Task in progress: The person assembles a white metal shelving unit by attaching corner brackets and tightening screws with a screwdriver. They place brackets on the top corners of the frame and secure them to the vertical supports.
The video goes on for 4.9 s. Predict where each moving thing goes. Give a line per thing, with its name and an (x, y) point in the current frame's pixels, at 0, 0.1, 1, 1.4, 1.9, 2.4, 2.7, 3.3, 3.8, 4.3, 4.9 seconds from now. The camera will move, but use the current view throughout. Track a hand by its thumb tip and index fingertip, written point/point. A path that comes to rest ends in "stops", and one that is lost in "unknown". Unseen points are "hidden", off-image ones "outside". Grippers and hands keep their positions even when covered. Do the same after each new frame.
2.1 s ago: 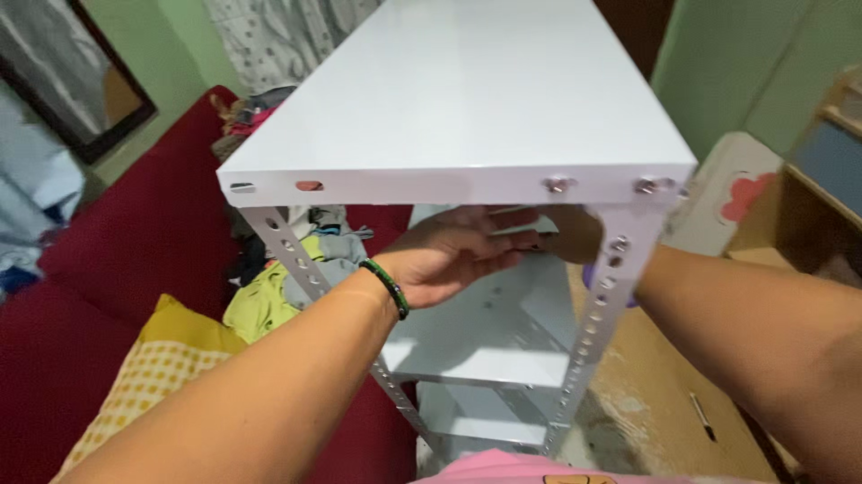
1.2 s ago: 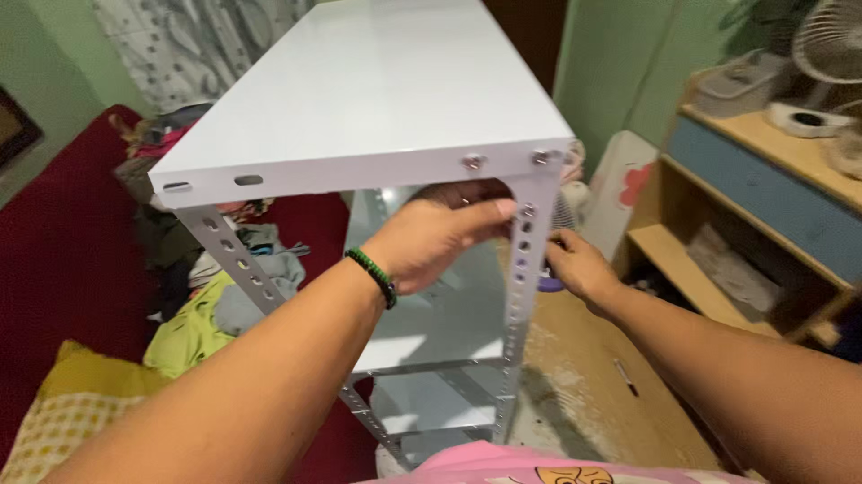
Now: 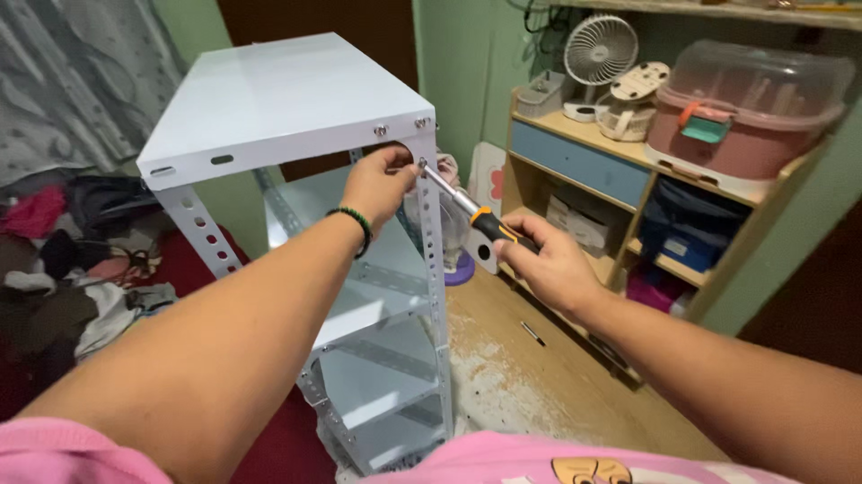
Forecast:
black and orange screwdriver: (485, 222) (486, 219) (481, 226) (474, 223) (466, 221) (460, 223) (462, 218) (447, 213) (458, 212) (457, 212) (467, 177)
left hand: (417, 167)/(420, 160) (418, 169)/(421, 161) (423, 176)/(427, 171) (420, 175)/(423, 173) (419, 177)/(424, 174) (418, 175)/(423, 169) (416, 176)/(420, 167) (407, 171)/(416, 169) (405, 167)/(413, 166) (406, 168)/(414, 169) (407, 146)/(411, 146)
right hand: (498, 248)/(495, 235) (497, 245)/(496, 231) (493, 260)/(506, 229) (488, 258)/(499, 226) (479, 256)/(491, 223) (470, 257)/(489, 229) (474, 242)/(486, 214) (454, 238)/(469, 215) (473, 232)/(485, 220) (470, 224)/(482, 213) (476, 196)/(489, 188)

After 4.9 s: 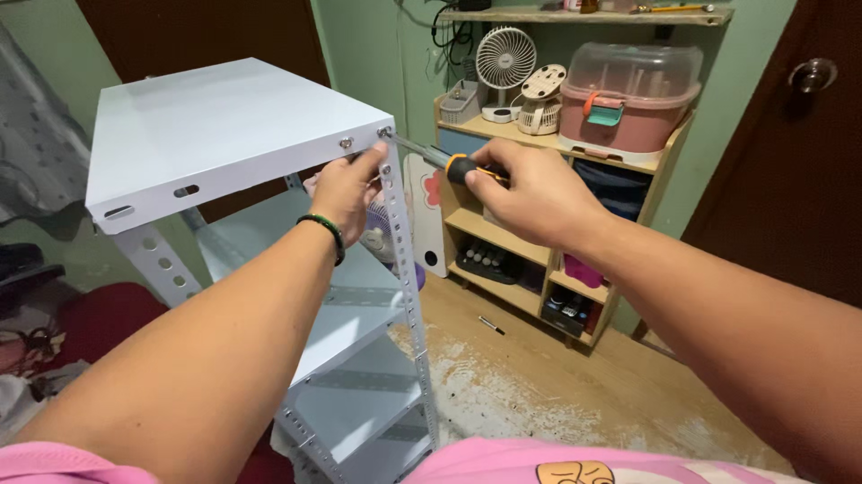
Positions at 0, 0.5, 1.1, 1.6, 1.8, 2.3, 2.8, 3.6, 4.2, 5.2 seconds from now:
black and orange screwdriver: (458, 167) (453, 167) (456, 153) (451, 165) (444, 161) (442, 168) (444, 165) (424, 174) (419, 169) (422, 183)
left hand: (378, 151)/(380, 151) (369, 141)/(375, 142) (372, 140)/(372, 144) (370, 140)/(374, 156) (368, 141)/(375, 158) (368, 141)/(375, 156) (364, 155)/(366, 153) (343, 154)/(350, 156) (346, 151)/(352, 157) (351, 157)/(359, 156)
right hand: (473, 181)/(477, 174) (468, 179)/(472, 167) (454, 150)/(456, 167) (453, 160)/(450, 183) (455, 170)/(466, 167) (448, 179)/(457, 168) (452, 175)/(461, 187) (438, 203)/(449, 175) (430, 192)/(447, 173) (431, 221)/(453, 182)

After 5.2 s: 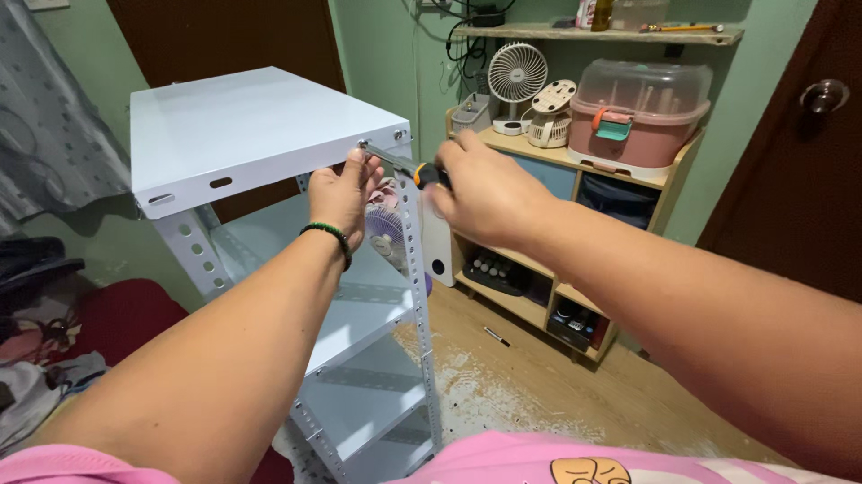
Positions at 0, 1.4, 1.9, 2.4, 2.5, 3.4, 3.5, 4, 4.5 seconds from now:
black and orange screwdriver: (424, 175) (417, 174) (422, 190) (422, 185) (421, 186) (484, 226) (483, 226) (453, 229) (399, 212)
left hand: (356, 151)/(363, 151) (349, 150)/(355, 149) (356, 141)/(365, 148) (353, 142)/(362, 149) (352, 144)/(362, 150) (351, 161)/(354, 148) (350, 176)/(350, 158) (319, 258)/(306, 251) (398, 259)/(375, 252)
right hand: (432, 210)/(452, 174) (418, 185)/(435, 182) (420, 203)/(436, 197) (422, 202)/(445, 182) (418, 199)/(440, 185) (486, 230)/(482, 233) (491, 225)/(484, 230) (455, 232)/(459, 241) (394, 222)/(398, 221)

